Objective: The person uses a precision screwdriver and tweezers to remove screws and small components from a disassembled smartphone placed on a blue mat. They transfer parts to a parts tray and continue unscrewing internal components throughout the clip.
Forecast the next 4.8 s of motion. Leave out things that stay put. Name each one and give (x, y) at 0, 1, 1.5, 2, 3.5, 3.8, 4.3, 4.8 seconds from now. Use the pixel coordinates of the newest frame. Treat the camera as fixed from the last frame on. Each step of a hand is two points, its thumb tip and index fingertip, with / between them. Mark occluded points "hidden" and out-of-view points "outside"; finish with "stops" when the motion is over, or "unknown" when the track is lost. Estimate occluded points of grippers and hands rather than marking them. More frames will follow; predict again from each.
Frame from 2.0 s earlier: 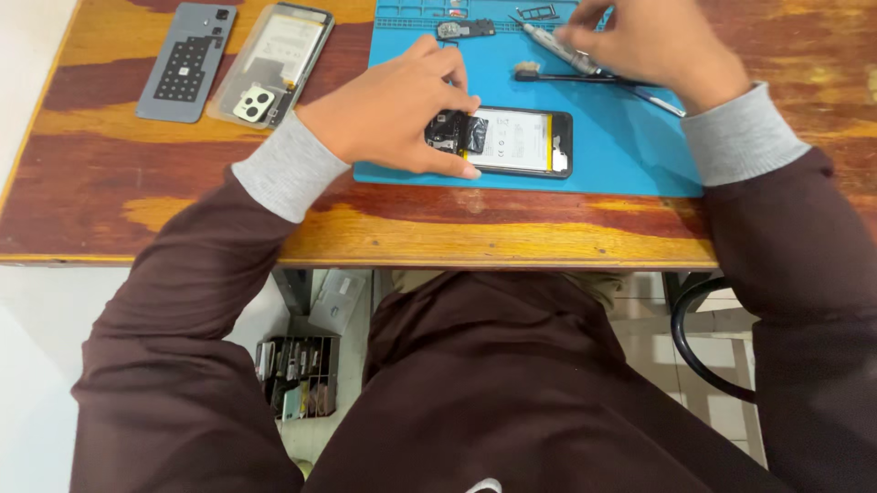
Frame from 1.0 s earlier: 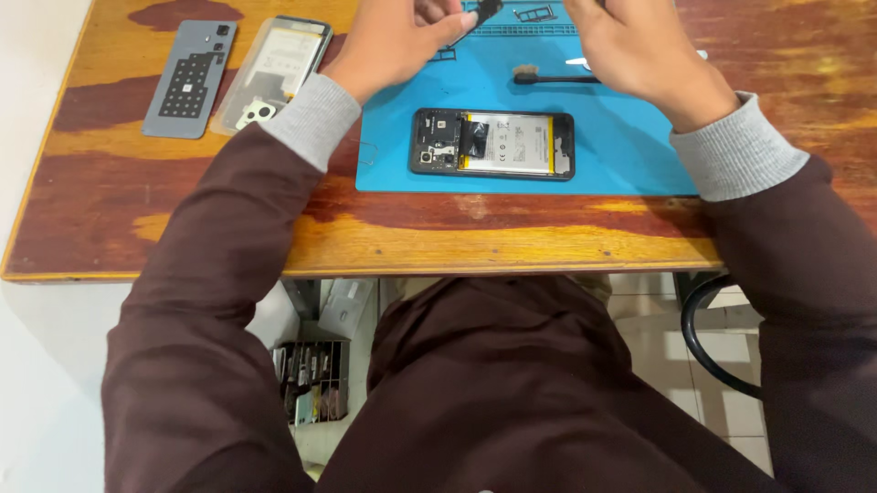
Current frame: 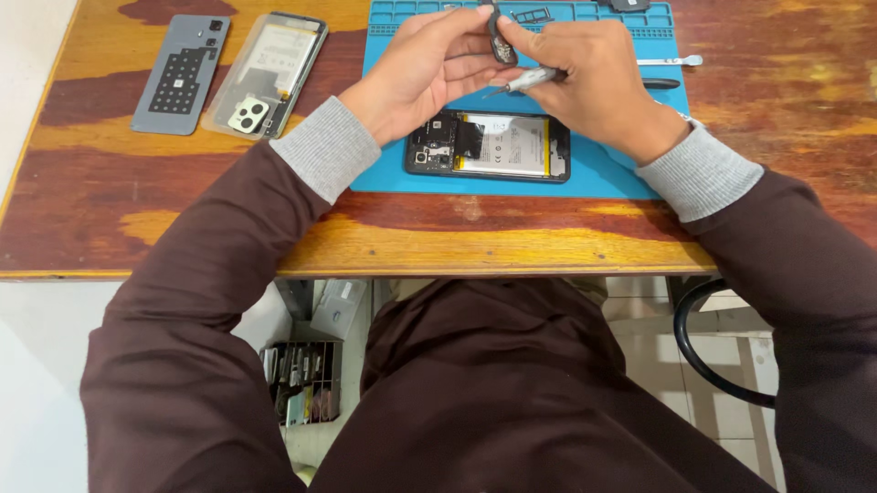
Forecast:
black phone speaker module: (502, 37) (481, 33) (483, 29) (464, 26) (503, 32) (500, 30) (502, 29) (474, 25)
silver glue tube with needle tip: (533, 78) (503, 88) (505, 102) (518, 96) (574, 10) (570, 12) (564, 14) (537, 25)
left hand: (479, 11)/(496, 27) (470, 18)/(468, 35) (474, 12)/(481, 41) outside/(447, 15) (494, 68)/(494, 52) (498, 58)/(500, 50) (497, 59)/(495, 51) (465, 38)/(453, 21)
right hand: (500, 84)/(496, 24) (512, 78)/(487, 61) (517, 74)/(498, 51) (521, 97)/(488, 84) (538, 3)/(529, 26) (531, 9)/(525, 25) (522, 9)/(518, 19) (509, 29)/(521, 43)

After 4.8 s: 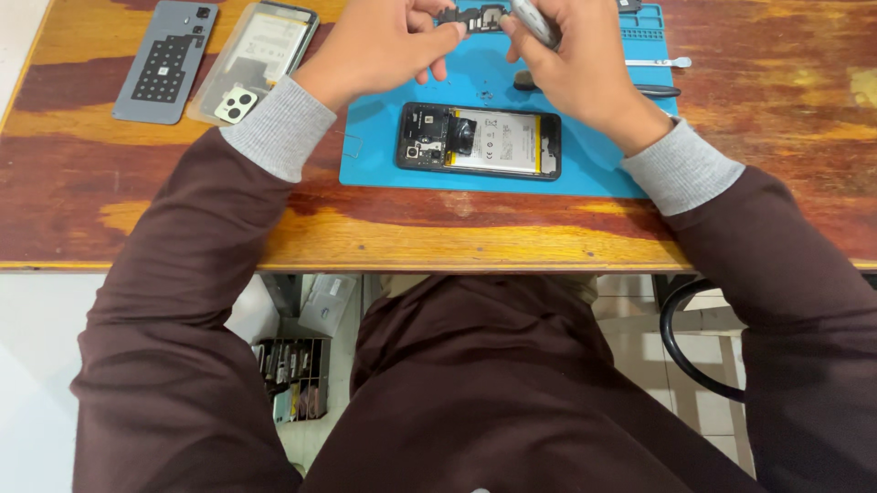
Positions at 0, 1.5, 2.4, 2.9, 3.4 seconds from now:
black phone speaker module: (470, 19) (467, 32) (436, 42) stops
silver glue tube with needle tip: (533, 21) (510, 51) (539, 45) (511, 52) (511, 46)
left hand: (461, 32)/(449, 15) (457, 40)/(460, 51) (430, 43)/(430, 50) (422, 43)/(422, 53) (424, 44)/(423, 54)
right hand: (505, 25)/(517, 39) (509, 59)/(509, 40) (514, 50)/(525, 42) (495, 61)/(504, 42) (489, 58)/(501, 40)

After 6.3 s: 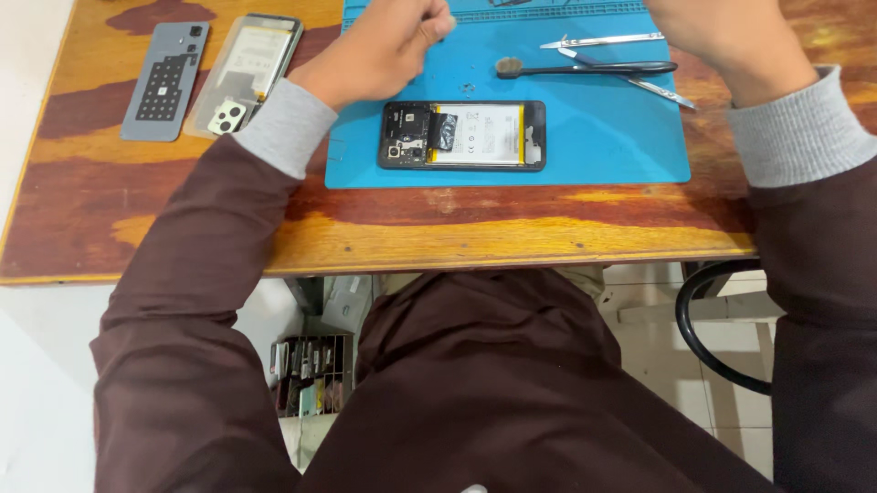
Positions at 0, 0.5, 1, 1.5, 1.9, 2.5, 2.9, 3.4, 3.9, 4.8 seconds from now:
gray precision screwdriver: hidden hidden outside outside (441, 5) (404, 60) (398, 66) (380, 69) (385, 86) hidden
left hand: (451, 23)/(434, 34) (433, 7)/(437, 38) (445, 23)/(444, 38) (441, 14)/(443, 37) (408, 31)/(422, 62) (376, 112)/(404, 142) (367, 102)/(399, 134) outside/(357, 18) (427, 52)/(433, 39) outside/(439, 16)

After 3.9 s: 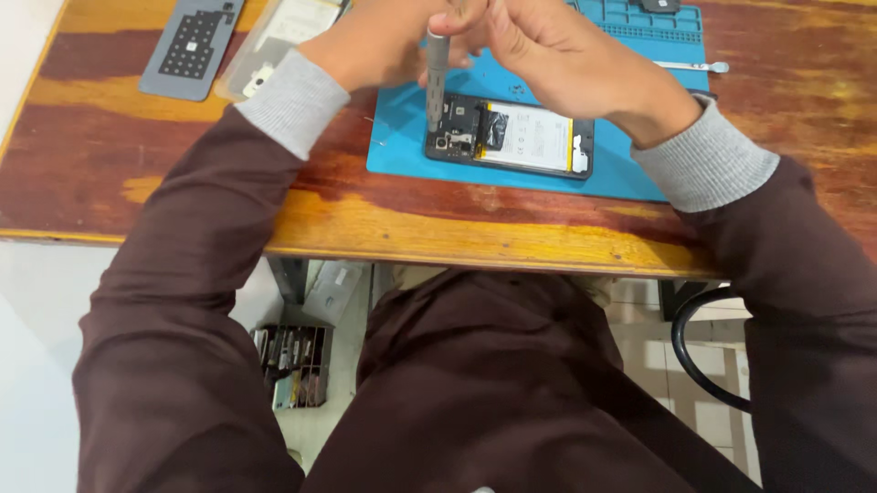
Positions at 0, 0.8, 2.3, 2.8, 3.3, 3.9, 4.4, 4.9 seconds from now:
gray precision screwdriver: (436, 75) hidden hidden hidden (485, 13) (456, 37) stops
left hand: (467, 45)/(475, 34) outside/(484, 11) outside/(485, 18) outside/(485, 18) outside/(459, 51) outside/(454, 29) outside/(432, 7) (508, 57)/(514, 46)

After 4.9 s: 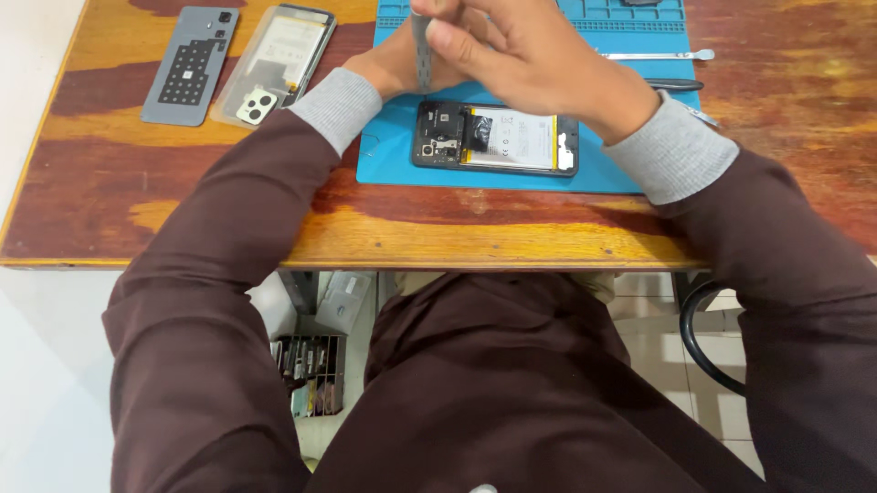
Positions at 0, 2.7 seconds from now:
left hand: (488, 66)/(493, 54) outside/(458, 66)

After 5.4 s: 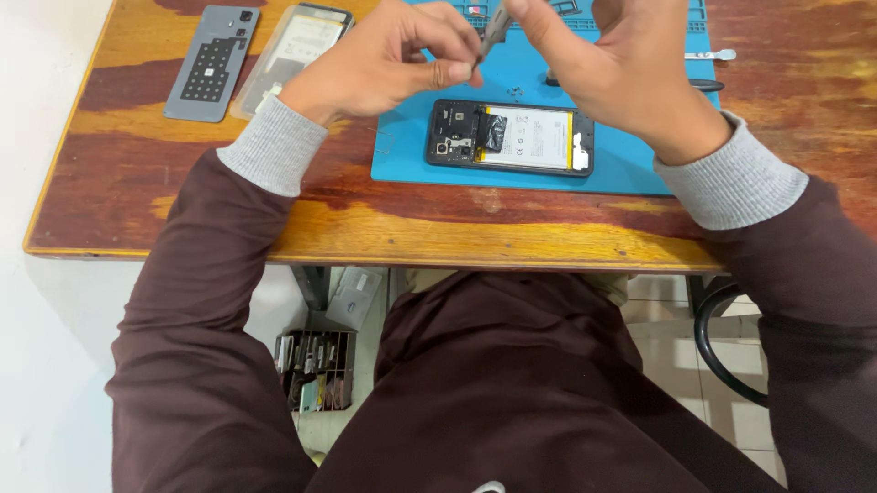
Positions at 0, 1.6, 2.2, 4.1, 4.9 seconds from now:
gray precision screwdriver: hidden (477, 85) (473, 91) hidden (522, 14)
left hand: (468, 79)/(471, 84) (463, 41)/(472, 27) (512, 80)/(501, 68) (493, 71)/(479, 63) (498, 74)/(482, 63)

